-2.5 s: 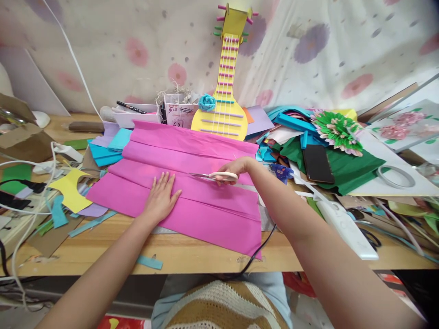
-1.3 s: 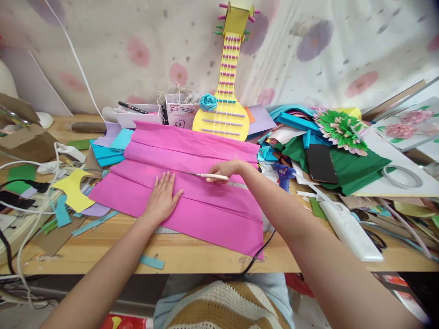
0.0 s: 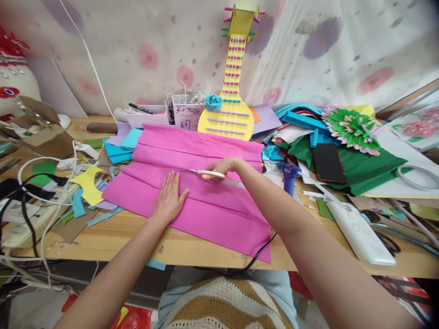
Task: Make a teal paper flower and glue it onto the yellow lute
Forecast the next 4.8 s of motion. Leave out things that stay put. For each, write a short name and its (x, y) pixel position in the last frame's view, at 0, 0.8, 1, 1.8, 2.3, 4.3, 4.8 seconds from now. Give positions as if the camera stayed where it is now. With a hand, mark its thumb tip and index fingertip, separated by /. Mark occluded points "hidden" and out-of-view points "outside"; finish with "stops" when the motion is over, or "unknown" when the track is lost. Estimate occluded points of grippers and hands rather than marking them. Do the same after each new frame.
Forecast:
white-handled scissors: (204, 173) (203, 172) (199, 173) (198, 172) (195, 173) (194, 172) (187, 169)
left hand: (187, 190)/(178, 174) (187, 190)/(178, 173) (186, 189)/(177, 173) (187, 191)/(178, 176) (191, 194)/(181, 178) (136, 148)/(132, 151) unknown
right hand: (200, 182)/(209, 180) (198, 184)/(209, 180) (194, 183)/(205, 179) (194, 181)/(204, 179) (189, 182)/(202, 180) (187, 181)/(199, 180) (181, 179)/(190, 177)

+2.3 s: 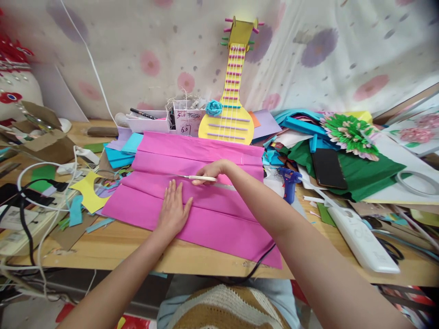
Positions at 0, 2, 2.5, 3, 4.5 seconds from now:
white-handled scissors: (196, 178) (195, 177) (188, 174) stops
left hand: (192, 199)/(181, 183) (137, 153)/(133, 156) unknown
right hand: (190, 188)/(202, 184) (188, 186)/(200, 185) (182, 184)/(191, 182) (182, 182)/(195, 180) (178, 184)/(189, 181)

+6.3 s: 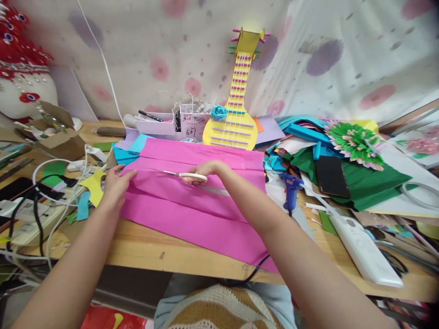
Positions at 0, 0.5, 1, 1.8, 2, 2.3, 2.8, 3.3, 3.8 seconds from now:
white-handled scissors: (185, 175) (177, 173) (176, 174) (170, 172) (171, 173) (169, 174) (164, 172) (162, 173) (159, 172)
right hand: (180, 186)/(190, 185) (169, 181)/(182, 181) (169, 182)/(182, 181) (162, 181)/(176, 181) (163, 181)/(177, 179) (163, 182)/(175, 182) (155, 180)/(171, 181) (153, 182)/(168, 181) (149, 182)/(164, 179)

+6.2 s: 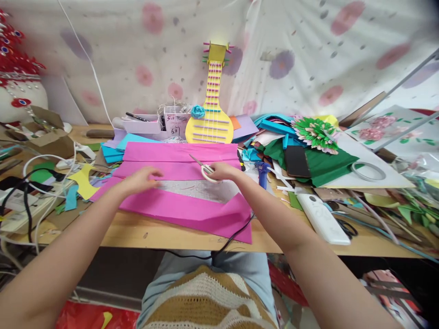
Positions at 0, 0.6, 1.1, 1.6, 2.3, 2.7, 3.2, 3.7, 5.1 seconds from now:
white-handled scissors: (204, 167) (204, 178) hidden hidden hidden (208, 179) stops
pink crepe paper piece: (175, 207) (174, 208) (165, 177) (184, 160) (181, 157) (234, 131) (243, 136) (284, 116) (283, 123)
blue glue gun: (263, 172) (263, 172) (263, 172) (263, 172) (263, 172) (263, 172) (263, 172) (263, 172) (246, 173)
left hand: (160, 183)/(161, 177) (162, 197)/(165, 194) (159, 171)/(151, 172) (160, 137)/(170, 134) (165, 136)/(175, 132) (203, 127)/(215, 135) (240, 139)/(240, 134) (199, 144)/(199, 140) (169, 146)/(169, 142)
right hand: (205, 177)/(210, 178) (213, 182)/(211, 177) (192, 177)/(195, 180) (179, 154)/(181, 146) (199, 165)/(194, 161) (252, 137)/(243, 132) (250, 139)/(246, 138) (287, 113)/(291, 111) (247, 181)/(247, 171)

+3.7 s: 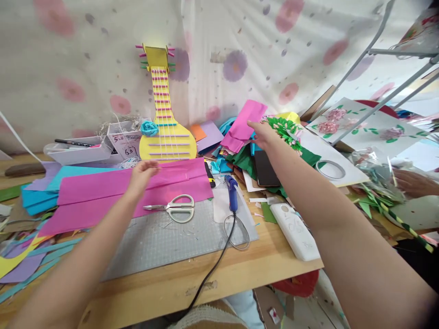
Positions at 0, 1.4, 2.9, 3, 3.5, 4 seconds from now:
white-handled scissors: (173, 208) (173, 208) (173, 208) (173, 208) (170, 210) (199, 184)
pink crepe paper piece: (130, 193) (125, 195) (68, 226) (55, 231) (68, 236) (95, 245)
blue glue gun: (232, 190) (215, 195) (234, 191) stops
left hand: (157, 170)/(157, 164) (117, 180)/(116, 175) (45, 222)/(47, 212) (42, 220)/(45, 212) (56, 223)/(64, 210) (116, 195)/(119, 192)
right hand: (247, 123)/(251, 119) (218, 203)/(217, 189) (235, 203)/(238, 196) (223, 209)/(223, 205) (177, 214)/(178, 203) (201, 192)/(205, 187)

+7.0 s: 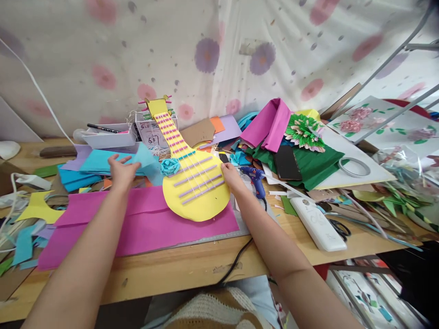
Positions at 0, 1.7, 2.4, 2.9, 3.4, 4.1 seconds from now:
yellow paper lute: (191, 174) (183, 190) stops
light teal paper square: (144, 160) (104, 145) (187, 166) (185, 167) (179, 165) (185, 169)
light teal paper square: (152, 171) (92, 143) (190, 163) (195, 158) (199, 154) (187, 167)
left hand: (142, 164)/(121, 154) (102, 151)/(83, 139) (185, 164)/(178, 155) (181, 162)/(182, 162) (174, 161)/(173, 161) (177, 163)/(183, 164)
right hand: (221, 164)/(219, 168) (196, 162)/(200, 165) (189, 162)/(194, 162) (191, 167)/(194, 160) (202, 154)/(199, 151) (197, 164)/(184, 171)

